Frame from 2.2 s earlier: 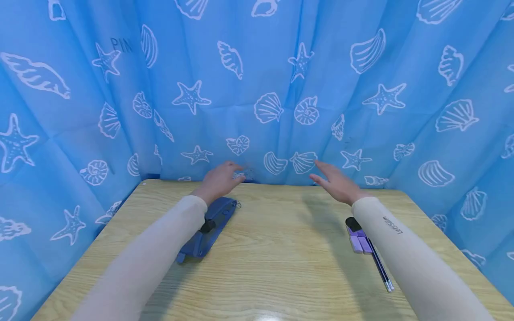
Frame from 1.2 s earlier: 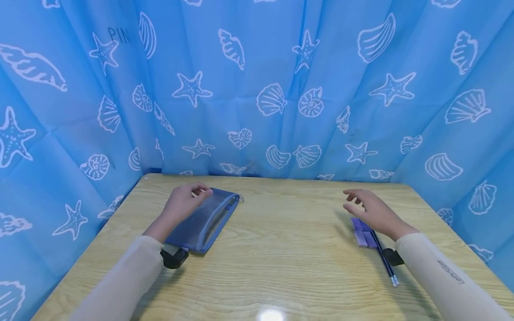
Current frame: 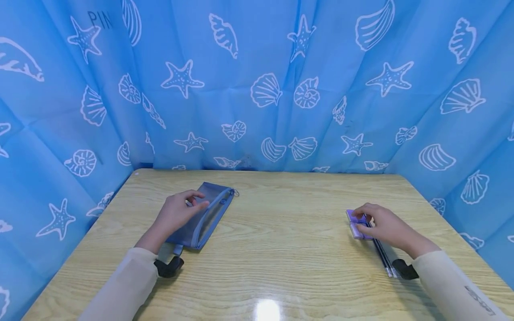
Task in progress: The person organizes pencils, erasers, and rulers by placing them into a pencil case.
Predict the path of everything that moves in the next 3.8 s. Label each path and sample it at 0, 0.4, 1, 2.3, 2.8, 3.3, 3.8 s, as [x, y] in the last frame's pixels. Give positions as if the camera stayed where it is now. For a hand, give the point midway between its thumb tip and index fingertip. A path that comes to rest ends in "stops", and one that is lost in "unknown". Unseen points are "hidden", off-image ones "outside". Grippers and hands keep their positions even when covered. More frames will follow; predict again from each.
right hand: [358, 222] [359, 231] [360, 234] [359, 234] [358, 234] [356, 236] [353, 235]

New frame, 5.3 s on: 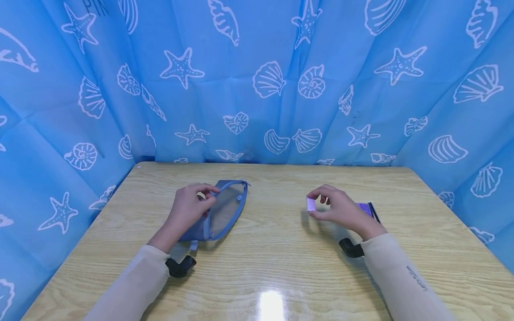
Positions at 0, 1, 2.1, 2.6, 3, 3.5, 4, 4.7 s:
blue mesh pencil case: [218, 212] [226, 211] [238, 210] [246, 211] [248, 210] stops
purple eraser: [311, 204] [289, 200] [279, 201] [277, 202] [273, 202] [271, 206] [268, 207] [258, 212]
left hand: [221, 195] [229, 195] [243, 193] [251, 193] [256, 192] stops
right hand: [314, 206] [292, 202] [282, 203] [280, 204] [275, 204] [272, 207] [270, 209] [260, 214]

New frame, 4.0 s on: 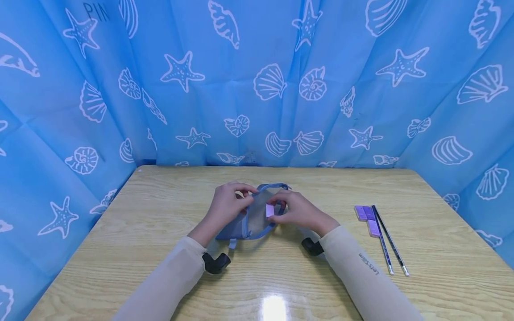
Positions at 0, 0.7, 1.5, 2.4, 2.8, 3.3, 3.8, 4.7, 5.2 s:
purple eraser: [270, 210] [260, 216] [254, 220] [253, 221] [253, 218] hidden hidden hidden hidden
right hand: [272, 212] [261, 217] [257, 222] [258, 222] [256, 219] [258, 218] [257, 217] [303, 198] [352, 187]

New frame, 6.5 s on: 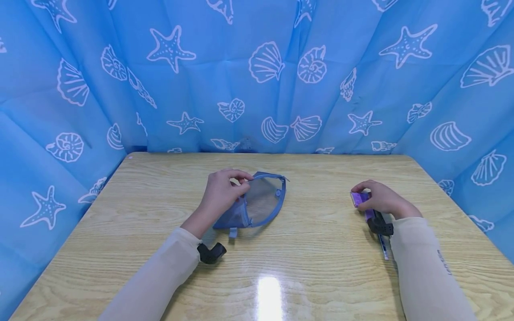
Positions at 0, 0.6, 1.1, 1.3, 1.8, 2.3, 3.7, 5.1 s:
purple eraser: [357, 199] [356, 198] [354, 195] [353, 192] [349, 188] [347, 183] [334, 180] [318, 186]
right hand: [359, 200] [358, 199] [355, 196] [353, 193] [349, 188] [348, 182] [337, 181] [321, 188]

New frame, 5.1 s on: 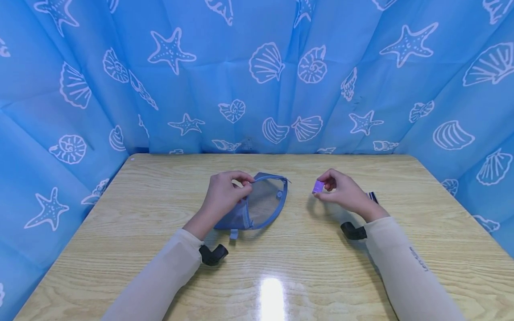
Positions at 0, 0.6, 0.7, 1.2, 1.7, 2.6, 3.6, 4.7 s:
purple eraser: [319, 186] [310, 191] [309, 191] [302, 194] [295, 197] [285, 200] [274, 202] [258, 206]
right hand: [322, 189] [313, 192] [312, 193] [306, 196] [299, 199] [289, 202] [278, 204] [262, 208]

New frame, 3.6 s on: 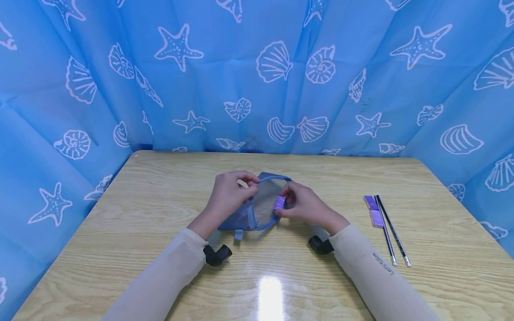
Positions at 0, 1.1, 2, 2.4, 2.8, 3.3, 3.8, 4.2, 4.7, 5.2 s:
purple eraser: [279, 203] [262, 207] [259, 208] stops
right hand: [283, 205] [266, 209] [261, 211] [261, 213] [262, 213] [262, 212] [263, 206] [287, 200] [331, 187] [366, 184]

